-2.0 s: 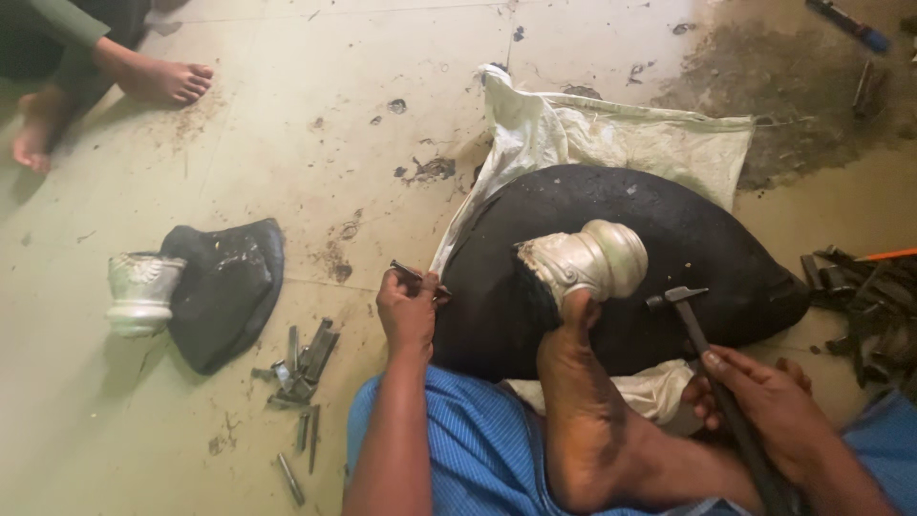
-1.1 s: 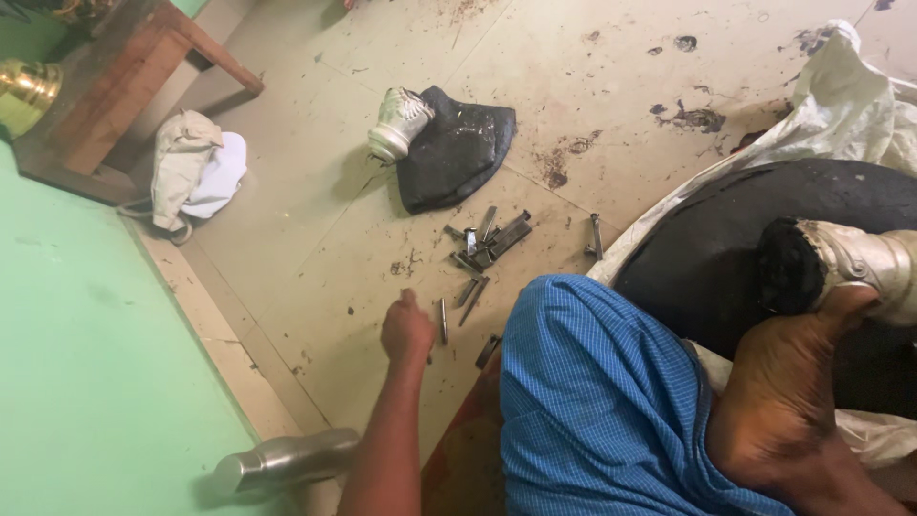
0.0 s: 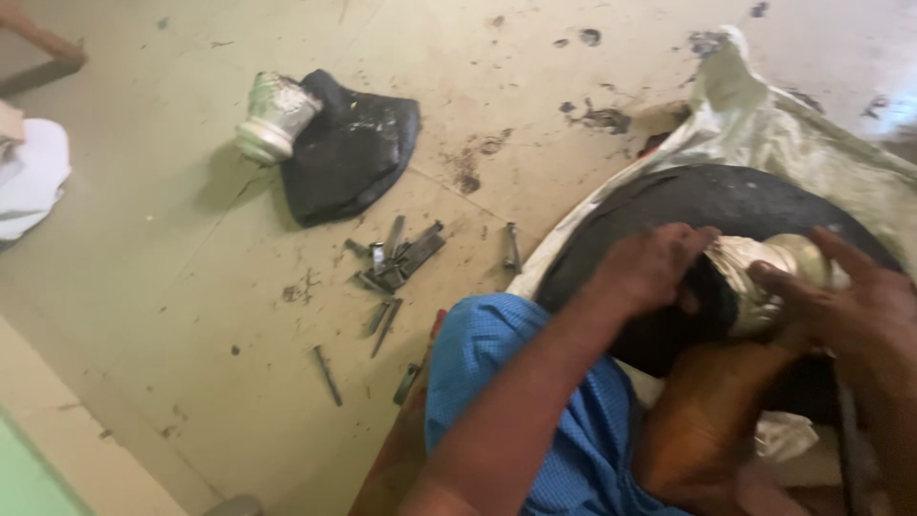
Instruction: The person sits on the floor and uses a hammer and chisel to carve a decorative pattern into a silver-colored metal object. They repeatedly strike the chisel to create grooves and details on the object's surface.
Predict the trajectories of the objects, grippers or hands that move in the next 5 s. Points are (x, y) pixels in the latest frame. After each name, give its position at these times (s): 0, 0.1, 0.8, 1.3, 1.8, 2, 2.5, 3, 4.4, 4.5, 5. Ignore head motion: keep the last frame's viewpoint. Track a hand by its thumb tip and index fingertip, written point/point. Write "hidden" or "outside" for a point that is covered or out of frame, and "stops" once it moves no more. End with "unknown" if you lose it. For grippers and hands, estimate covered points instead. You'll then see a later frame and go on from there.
black-handled hammer: (848, 423) (848, 423) (848, 423) (848, 423) (842, 462) (841, 466) outside outside outside outside outside
silver engraved metal ornament: (759, 280) (757, 273) (691, 271) (687, 274) (710, 247) stops
short steel chisel: (377, 317) (377, 317) (377, 317) (378, 303) (380, 289) (380, 284) (729, 236) (795, 223) (794, 225) (795, 224) (789, 232)
round steel punch: hidden hidden (689, 313) hidden hidden hidden (367, 346) stops
left hand: (710, 293)/(731, 218) (703, 280)/(701, 245) (719, 354)/(702, 326) (441, 304)/(404, 276) (382, 292)/(376, 277) (382, 294)/(380, 263) (747, 251)/(748, 213) (797, 242)/(816, 205) (790, 231)/(809, 177) (790, 229)/(808, 173) (785, 242)/(805, 186)
right hand: (757, 276)/(822, 244) (746, 255)/(793, 203) (677, 290)/(691, 198) (669, 292)/(695, 187) (827, 470)/(887, 408) (830, 507)/(850, 469) outside outside outside outside outside

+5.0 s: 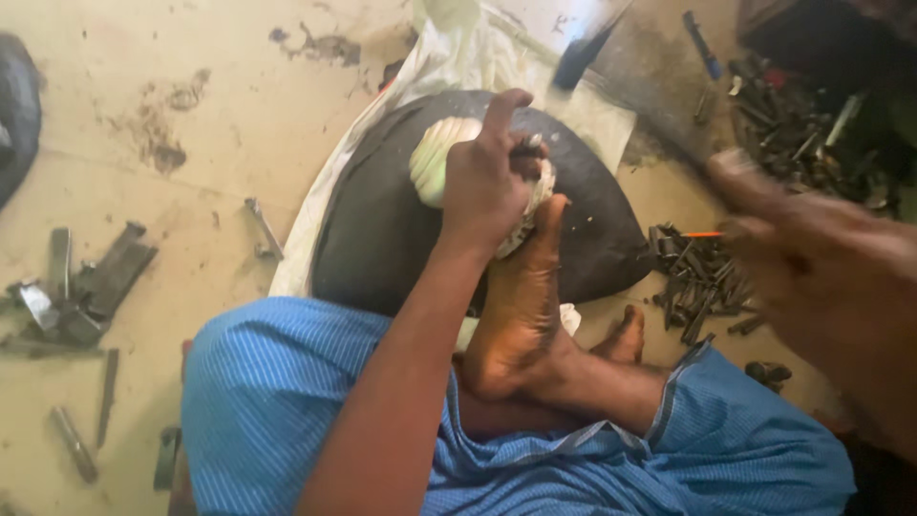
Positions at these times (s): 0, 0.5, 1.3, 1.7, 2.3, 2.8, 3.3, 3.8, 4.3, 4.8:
black-handled hammer: (659, 122) (628, 175) (737, 132) (626, 190) (620, 199) (616, 210) (669, 219) (778, 192) (694, 180) (597, 221)
short steel chisel: (530, 148) (534, 151) (539, 162) (533, 169) (535, 177) (532, 185) (531, 191) (525, 183) (531, 188) (532, 198)
left hand: (529, 158)/(531, 100) (533, 166)/(532, 102) (531, 171)/(535, 113) (532, 175)/(537, 119) (541, 185)/(532, 136) (532, 189)/(526, 138) (535, 193)/(523, 149) (516, 188)/(523, 138) (532, 192)/(529, 142) (527, 203)/(530, 153)
right hand: (736, 267)/(731, 236) (705, 260)/(699, 210) (711, 309)/(703, 247) (746, 303)/(743, 242) (732, 313)/(727, 246) (732, 328)/(705, 266) (725, 319)/(725, 259) (769, 300)/(809, 229) (734, 292)/(751, 219) (686, 318)/(658, 260)

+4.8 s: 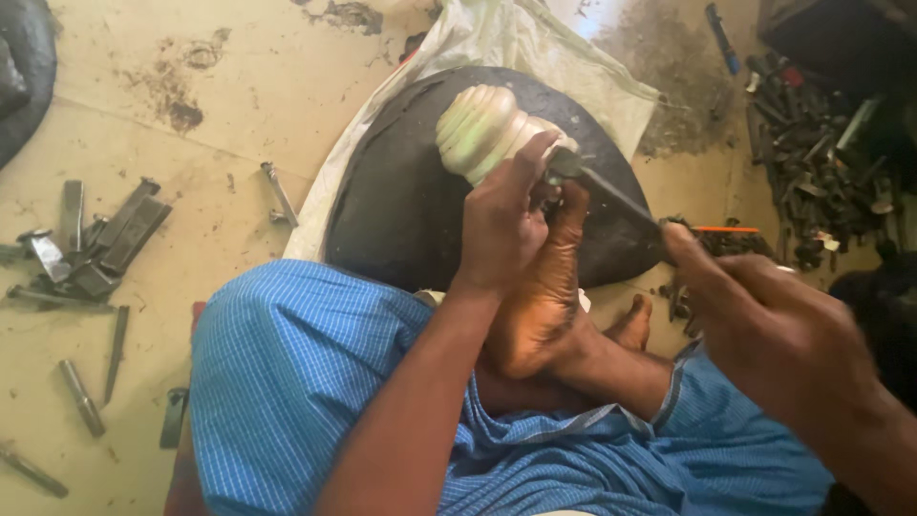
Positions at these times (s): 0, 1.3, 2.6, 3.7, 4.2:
black-handled hammer: (619, 201) (607, 224) (600, 189) (556, 112) (626, 278)
silver engraved metal ornament: (499, 140) (499, 140) (499, 186) (496, 195) (492, 196)
short steel chisel: (552, 178) (538, 199) hidden hidden (371, 131)
left hand: (545, 183)/(554, 131) (540, 197)/(548, 151) (451, 124)/(471, 108) (448, 201)/(411, 179) (393, 143)/(373, 85)
right hand: (699, 304)/(677, 243) (688, 304)/(665, 254) (587, 209)/(573, 201) (539, 151)/(535, 134) (609, 269)/(606, 257)

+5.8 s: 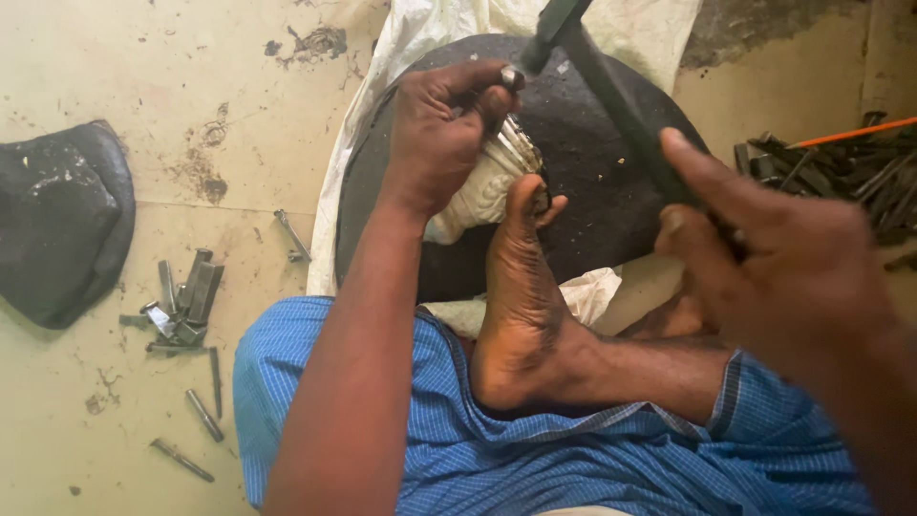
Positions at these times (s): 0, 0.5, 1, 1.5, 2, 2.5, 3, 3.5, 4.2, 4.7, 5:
black-handled hammer: (623, 122) (856, 111) (710, 135) (612, 151) (772, 193) (779, 195) (658, 169) (699, 186) (626, 162) (676, 176) (705, 184)
short steel chisel: (510, 86) (516, 90) (518, 101) (519, 106) (525, 109) (529, 112) (521, 110) (514, 107) (511, 114) (516, 118) (520, 123)
left hand: (513, 91)/(520, 76) (511, 95)/(523, 77) (512, 107)/(524, 86) (510, 115)/(523, 93) (517, 118)/(527, 98) (516, 118)/(524, 103) (510, 118)/(516, 98) (510, 113)/(512, 88) (508, 117)/(516, 97) (506, 121)/(517, 104) (506, 126)/(520, 113)
right hand: (711, 218)/(701, 153) (538, 235)/(548, 189) (547, 241)/(545, 204) (546, 230)/(546, 195) (552, 232)/(543, 194) (561, 239)/(543, 202) (673, 273)/(701, 199) (704, 310)/(732, 243) (665, 252)/(667, 201) (635, 276)/(637, 215) (647, 315)/(654, 273)

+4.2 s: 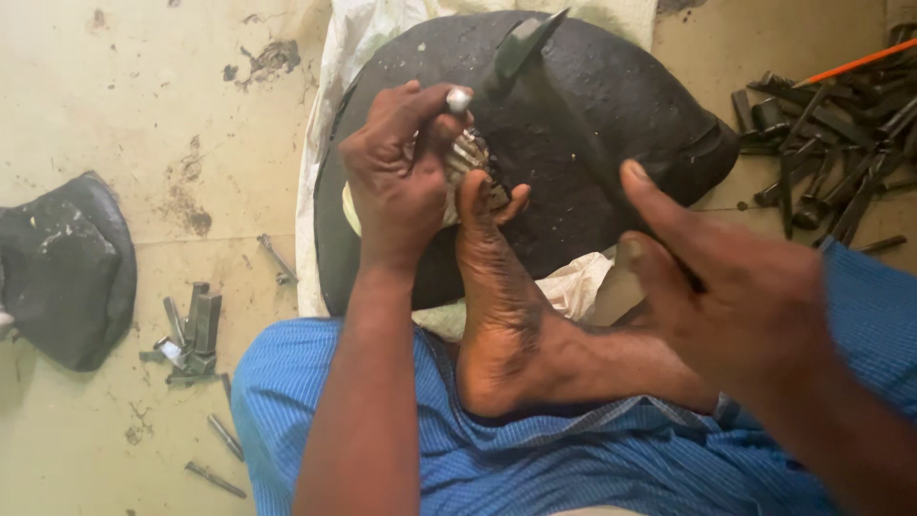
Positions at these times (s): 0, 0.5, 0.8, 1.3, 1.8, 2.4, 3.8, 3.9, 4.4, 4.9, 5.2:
black-handled hammer: (585, 143) (647, 149) (683, 152) (741, 158) (614, 155) (718, 162) (692, 193) (616, 197) (625, 214) (660, 258) (657, 258)
short steel chisel: (458, 107) (465, 111) (471, 115) (474, 122) (476, 130) (483, 131) (498, 141) (498, 143) (503, 147) (245, 190) (316, 163)
left hand: (456, 111)/(460, 88) (456, 116)/(463, 96) (457, 121)/(469, 105) (459, 128)/(471, 110) (464, 132)/(473, 118) (467, 138)/(477, 118) (491, 145)/(493, 131) (496, 146)/(496, 131) (499, 155)/(497, 135) (226, 165)/(237, 161) (312, 146)/(332, 150)
right hand: (639, 238)/(637, 180) (613, 266)/(609, 198) (642, 301)/(642, 256) (644, 275)/(644, 242) (652, 287)/(670, 231) (654, 276)/(682, 216) (654, 297)/(673, 242) (652, 294)/(666, 243) (641, 300)/(661, 249) (667, 296)/(665, 251) (663, 280)/(655, 252)

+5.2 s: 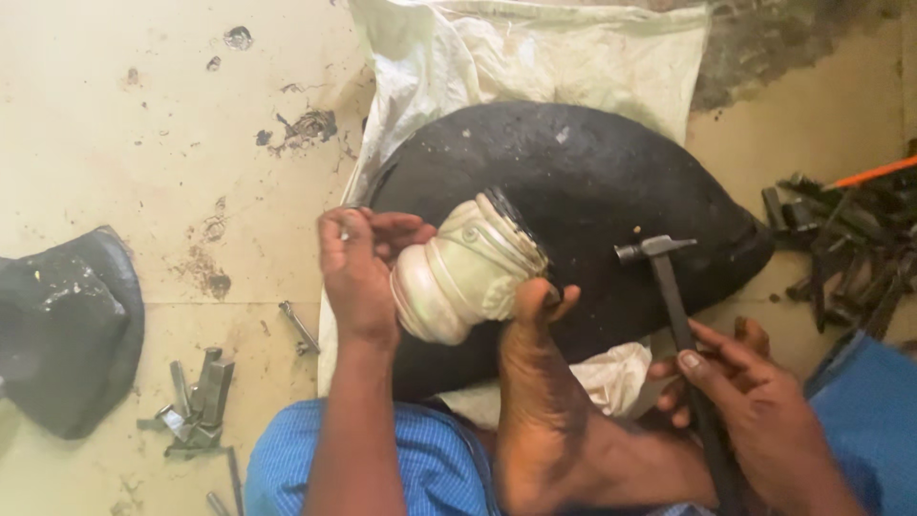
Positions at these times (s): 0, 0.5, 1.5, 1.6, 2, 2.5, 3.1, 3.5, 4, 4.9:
black-handled hammer: (683, 337) (692, 328) outside (871, 292) (664, 240) (620, 255) (671, 248) (710, 246) (742, 277) (688, 304)
short steel chisel: (348, 234) (332, 211) (516, 206) (517, 208) (522, 220) (523, 224) (529, 227) (531, 224) (536, 228) (549, 241)
left hand: (347, 218)/(364, 220) (365, 207)/(355, 198) (496, 219)/(508, 199) (496, 220)/(509, 201) (503, 230)/(518, 213) (501, 231)/(520, 214) (511, 236)/(522, 217) (509, 239)/(522, 217) (513, 244)/(525, 222) (533, 243)/(543, 225)
right hand: (692, 362)/(680, 329) (685, 341)/(668, 323) (805, 335)/(851, 249) (717, 334)/(747, 243) (686, 351)/(700, 280) (660, 352)/(667, 296) (690, 359)/(712, 300) (656, 362)/(667, 308) (697, 358)/(725, 305) (664, 367)/(700, 312)

